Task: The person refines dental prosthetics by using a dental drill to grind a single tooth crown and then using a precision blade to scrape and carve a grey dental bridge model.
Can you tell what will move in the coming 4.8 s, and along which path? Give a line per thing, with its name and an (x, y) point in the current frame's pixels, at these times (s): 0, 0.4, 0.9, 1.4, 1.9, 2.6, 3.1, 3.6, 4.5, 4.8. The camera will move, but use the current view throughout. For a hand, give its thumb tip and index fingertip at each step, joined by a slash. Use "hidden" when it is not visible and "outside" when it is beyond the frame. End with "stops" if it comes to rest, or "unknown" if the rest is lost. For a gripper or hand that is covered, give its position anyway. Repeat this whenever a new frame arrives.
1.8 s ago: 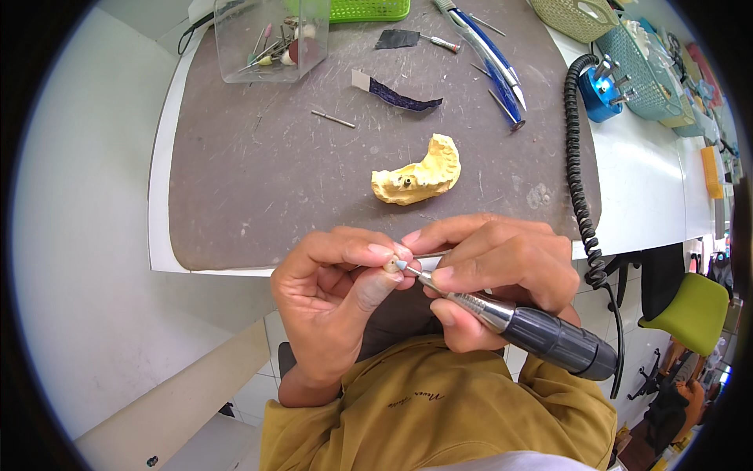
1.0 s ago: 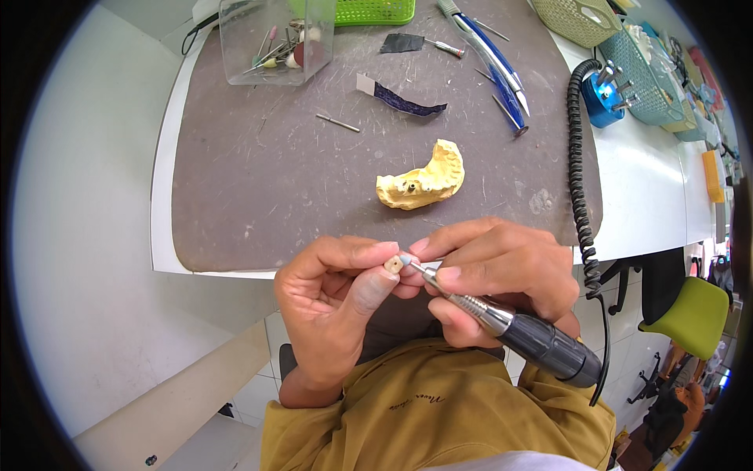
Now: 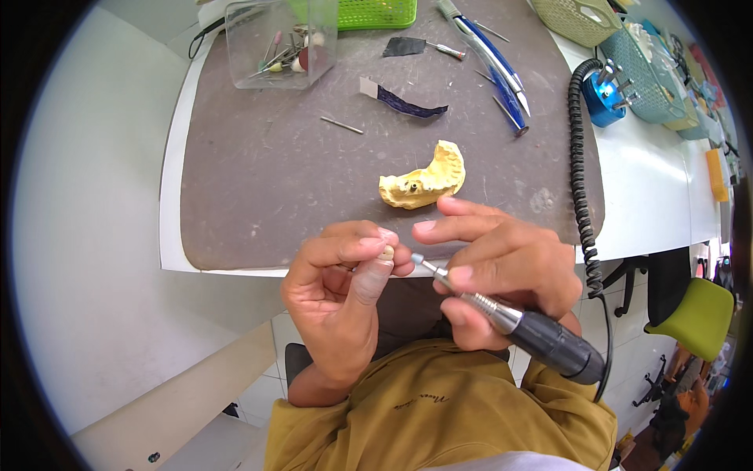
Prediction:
small tooth crown: (386, 253) (387, 255) (390, 261) (390, 261) (389, 262) (392, 263) (394, 263) stops
left hand: (383, 260)/(369, 248) (391, 265)/(367, 259) (393, 270)/(369, 263) (393, 272)/(369, 265) (393, 272)/(369, 265) (393, 273)/(373, 266) stops
right hand: (435, 302)/(457, 273) (430, 298)/(449, 264) (420, 298)/(436, 269) (423, 294)/(432, 270) (427, 294)/(437, 273) stops

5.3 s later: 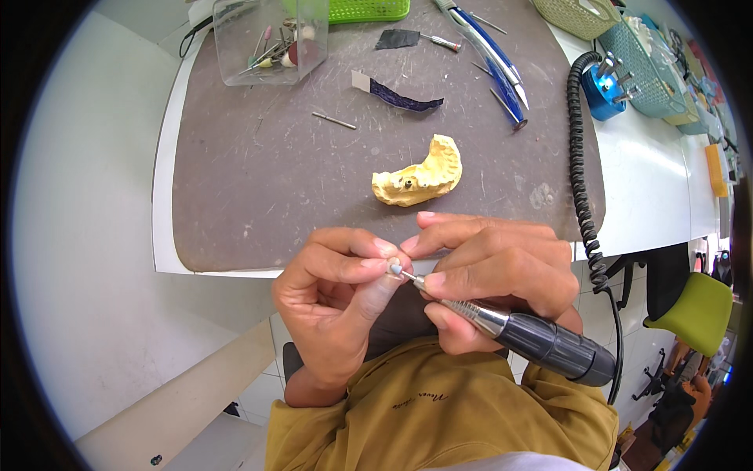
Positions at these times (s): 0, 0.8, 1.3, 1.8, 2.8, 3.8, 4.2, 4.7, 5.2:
black and silver dental drill handpiece: (520, 332) (522, 331) (521, 334) (531, 325) (515, 330) (512, 333) (510, 334) (654, 267) (583, 73)
left hand: (393, 273)/(369, 271) (394, 273)/(366, 268) (394, 273)/(367, 272) (385, 267)/(365, 260) (373, 269)/(364, 260) (370, 265)/(365, 255) (372, 265)/(364, 249) (371, 266)/(371, 258) (359, 267)/(358, 262)
right hand: (430, 302)/(437, 279) (428, 299)/(438, 277) (423, 307)/(438, 281) (433, 299)/(443, 271) (422, 296)/(428, 274) (417, 297)/(426, 275) (417, 300)/(422, 278) (591, 225)/(580, 207) (569, 102)/(574, 82)

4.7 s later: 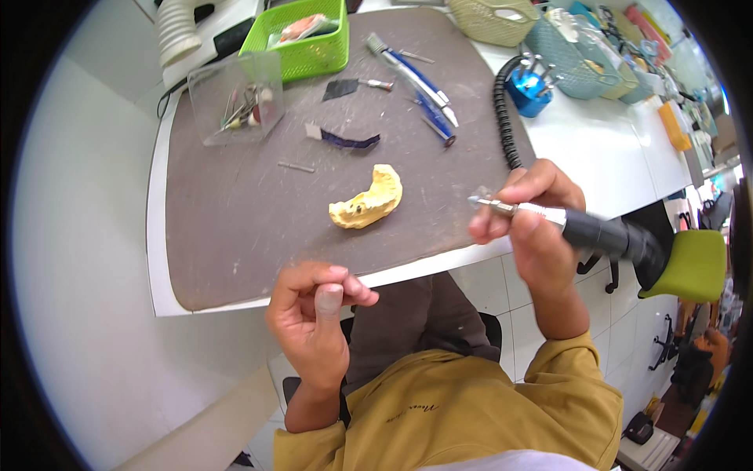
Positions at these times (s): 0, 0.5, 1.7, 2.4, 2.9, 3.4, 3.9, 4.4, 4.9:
black and silver dental drill handpiece: (579, 228) (494, 81) (457, 73) stops
small tooth crown: hidden hidden hidden hidden (395, 126) (396, 127) (394, 131) (395, 136) (378, 121)
yellow dental arch model: (372, 205) (372, 205) (368, 201) (379, 122) (380, 136) (381, 136) (380, 138) (381, 140) (374, 132)
left hand: (334, 284)/(333, 277) (325, 287)/(322, 282) (353, 224)/(351, 190) (379, 133)/(366, 93) (384, 149)/(367, 103) (382, 148)/(368, 104) (381, 148)/(368, 105) (385, 153)/(369, 110) (385, 159)/(348, 103)
right hand: (515, 211)/(504, 199) (492, 111)/(498, 90) (392, 131)/(386, 119) (414, 108)/(407, 96) (405, 124)/(404, 126) (407, 118)/(404, 121) (403, 119)/(406, 136) (401, 131)/(403, 142) (399, 142)/(396, 110)

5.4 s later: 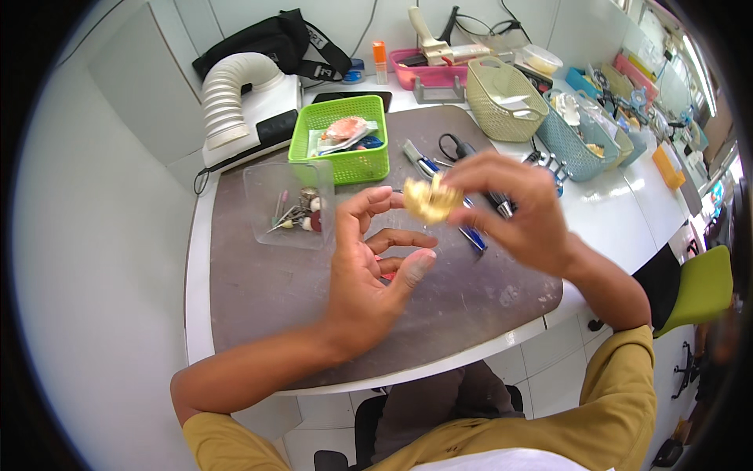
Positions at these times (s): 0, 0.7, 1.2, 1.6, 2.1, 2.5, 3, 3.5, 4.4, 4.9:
yellow dental arch model: (431, 201) (342, 118) stops
left hand: (432, 255)/(396, 202) (458, 314)/(468, 296) (456, 322)/(468, 306) (443, 313)/(464, 303) (436, 310)/(466, 294) (347, 352)/(337, 320) (297, 390)/(266, 353) (294, 398)/(257, 359) (295, 383)/(248, 351) (300, 374)/(251, 343)
right hand: (455, 212)/(453, 182) (361, 116)/(356, 103) (369, 89)/(364, 74) (578, 104)/(551, 76) (610, 239)/(617, 223) (646, 217)/(659, 228) (656, 224)/(654, 226) (656, 229)/(655, 229) (655, 176)/(671, 173) (665, 178)/(670, 169)

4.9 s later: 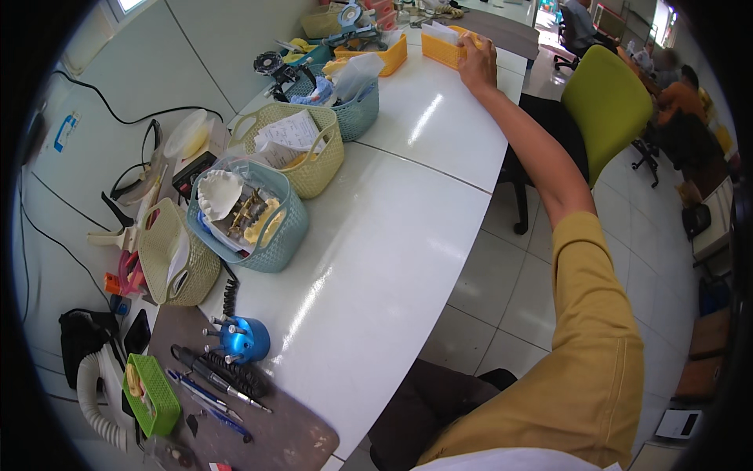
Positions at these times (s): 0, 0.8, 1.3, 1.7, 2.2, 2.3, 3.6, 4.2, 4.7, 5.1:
yellow dental arch model: (133, 382) (133, 382) (133, 382) (133, 382) (134, 372) (130, 368) (487, 28) (455, 43) (431, 45) (431, 45)
green plastic basket: (151, 396) (151, 396) (151, 396) (151, 396) (149, 391) (143, 386) (487, 42) (458, 50) (449, 51) (449, 51)
orange plastic basket: (451, 47) (435, 99) (425, 88) stops
right hand: (461, 58)/(460, 44) (463, 113)/(471, 88) (463, 66)/(459, 37) (158, 373)/(149, 359) (178, 397)/(168, 389) (174, 392)/(168, 386) (498, 63)/(501, 46) (468, 70)/(469, 59) (482, 32)/(490, 15) (188, 141)/(184, 137)

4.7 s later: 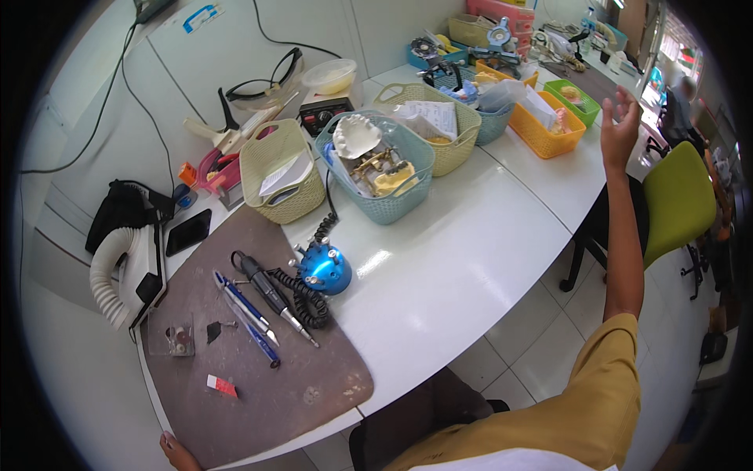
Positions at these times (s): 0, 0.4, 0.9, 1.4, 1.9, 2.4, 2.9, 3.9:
grey dental bridge model: hidden hidden hidden (253, 197) (253, 197) (236, 249) (224, 294) (231, 356)
white folded paper slip: (286, 174) (286, 174) (285, 177) (260, 155) (259, 152) (266, 159) stops
left hand: (165, 431)/(162, 432) (167, 433)/(166, 434) (167, 433)/(167, 433) (167, 434)/(166, 434) (167, 432)/(166, 431) (168, 434)/(167, 434) (166, 431)/(167, 432) (189, 372)/(183, 353)
right hand: (607, 98)/(617, 87) (380, 77)/(374, 71) (302, 181)/(286, 165) (294, 158)/(286, 150) (303, 174)/(297, 155) (318, 168)/(311, 157) (237, 308)/(218, 299) (247, 360)/(217, 346)

